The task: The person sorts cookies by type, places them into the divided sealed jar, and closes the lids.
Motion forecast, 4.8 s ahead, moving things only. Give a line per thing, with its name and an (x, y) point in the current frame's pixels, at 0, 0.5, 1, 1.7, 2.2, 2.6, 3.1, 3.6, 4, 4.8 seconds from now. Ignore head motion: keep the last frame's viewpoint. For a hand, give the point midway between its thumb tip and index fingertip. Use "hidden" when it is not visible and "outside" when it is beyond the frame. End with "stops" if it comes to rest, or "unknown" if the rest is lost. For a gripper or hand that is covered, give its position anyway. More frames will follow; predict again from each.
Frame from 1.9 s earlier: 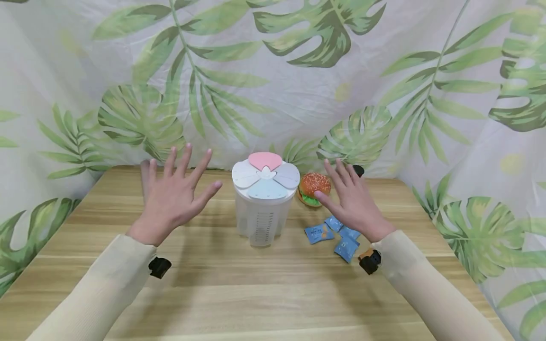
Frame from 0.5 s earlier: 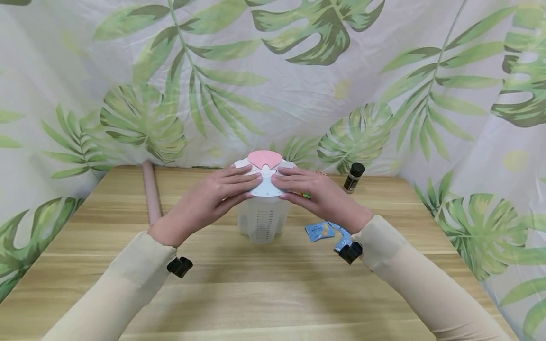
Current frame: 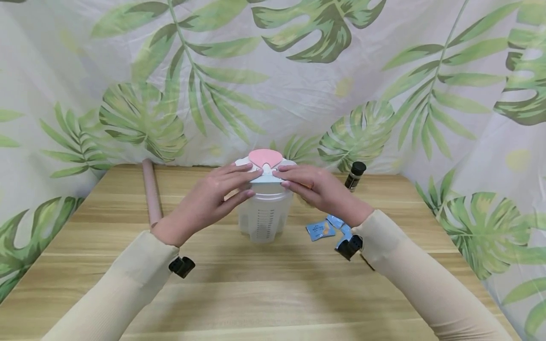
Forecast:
blue cookie packet: (317, 230) (317, 230) (317, 230) (317, 230) (317, 230) (316, 230) (319, 228) (323, 202) (320, 164) (272, 179)
right hand: (270, 181) (270, 170) (268, 162) (294, 166) (304, 222) (303, 228) (304, 225) (314, 195) (316, 161) (272, 176)

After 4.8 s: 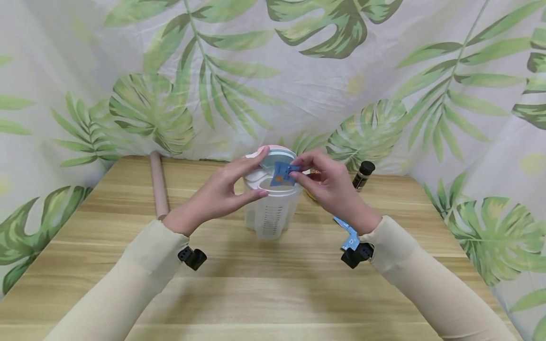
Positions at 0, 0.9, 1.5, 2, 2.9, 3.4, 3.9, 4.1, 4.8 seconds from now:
blue cookie packet: (284, 175) (274, 193) (269, 226) stops
blue cookie packet: (351, 243) (351, 243) (351, 243) (351, 243) (354, 245) (353, 247) (349, 231) (349, 208) (307, 169)
right hand: (282, 172) (273, 190) (273, 193) (298, 182) (342, 238) (342, 239) (340, 221) (339, 202) (307, 166)

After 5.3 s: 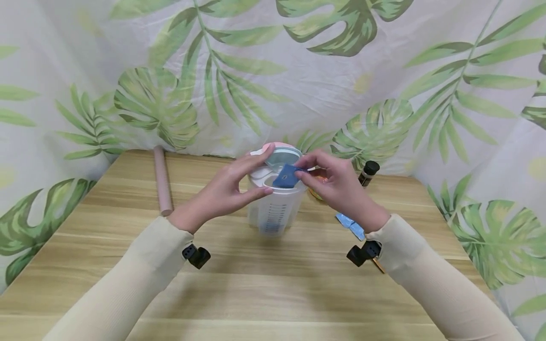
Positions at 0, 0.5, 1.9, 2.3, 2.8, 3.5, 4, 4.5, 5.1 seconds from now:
blue cookie packet: (288, 177) (279, 194) (275, 215) stops
blue cookie packet: (358, 231) (358, 231) (358, 231) (358, 231) (363, 228) (366, 227) (367, 204) (334, 169) (290, 171)
right hand: (286, 174) (278, 190) (318, 182) (341, 209) (352, 224) (355, 220) (357, 195) (333, 166) (291, 170)

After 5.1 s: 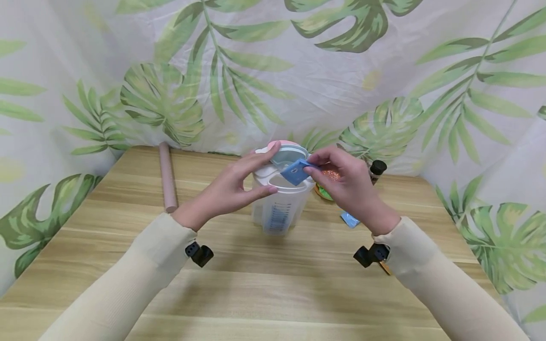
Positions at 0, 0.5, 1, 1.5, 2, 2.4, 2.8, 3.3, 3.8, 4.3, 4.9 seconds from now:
blue cookie packet: (297, 171) (289, 186) (287, 194) (282, 209) hidden hidden hidden hidden hidden hidden hidden
blue cookie packet: (350, 219) (350, 219) (350, 219) (350, 219) (350, 219) (350, 219) (350, 219) (356, 217) (355, 220) (359, 218) (359, 190)
right hand: (297, 170) (285, 185) (284, 189) (285, 190) (310, 182) (341, 184) (345, 208) (345, 212) (343, 214) (345, 207) (347, 180)

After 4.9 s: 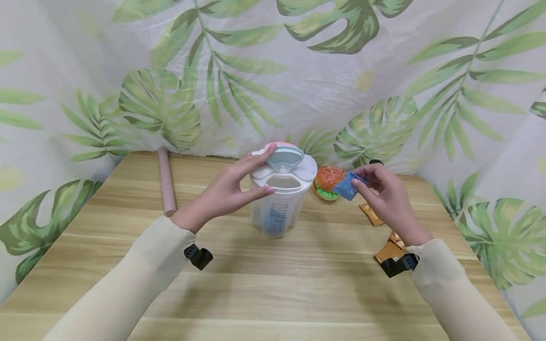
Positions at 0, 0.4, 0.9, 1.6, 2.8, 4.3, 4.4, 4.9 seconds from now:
blue cookie packet: (349, 186) (330, 171) (291, 172) (278, 192) hidden hidden hidden hidden
left hand: (263, 169) (263, 169) (262, 169) (263, 169) (263, 168) (267, 171) (267, 175) (267, 180)
right hand: (343, 179) (327, 169) (291, 170) (274, 193) (291, 170) (289, 175) (289, 178) (290, 186)

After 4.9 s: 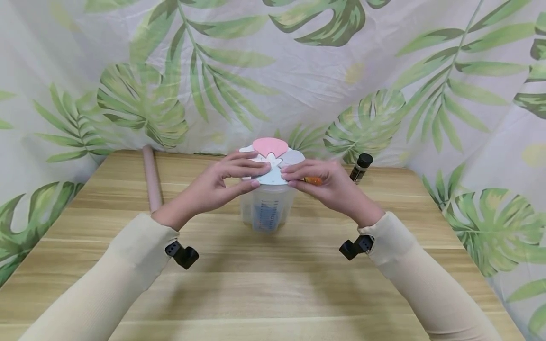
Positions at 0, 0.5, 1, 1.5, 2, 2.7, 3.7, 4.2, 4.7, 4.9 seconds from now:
left hand: (254, 178) (254, 181) (241, 162) (235, 172) (240, 169) (234, 144) (241, 145) (259, 180) (258, 188) (257, 187)
right hand: (278, 183) (277, 187) (291, 154) (295, 146) (294, 151) (294, 188) (278, 198) (274, 190) stops

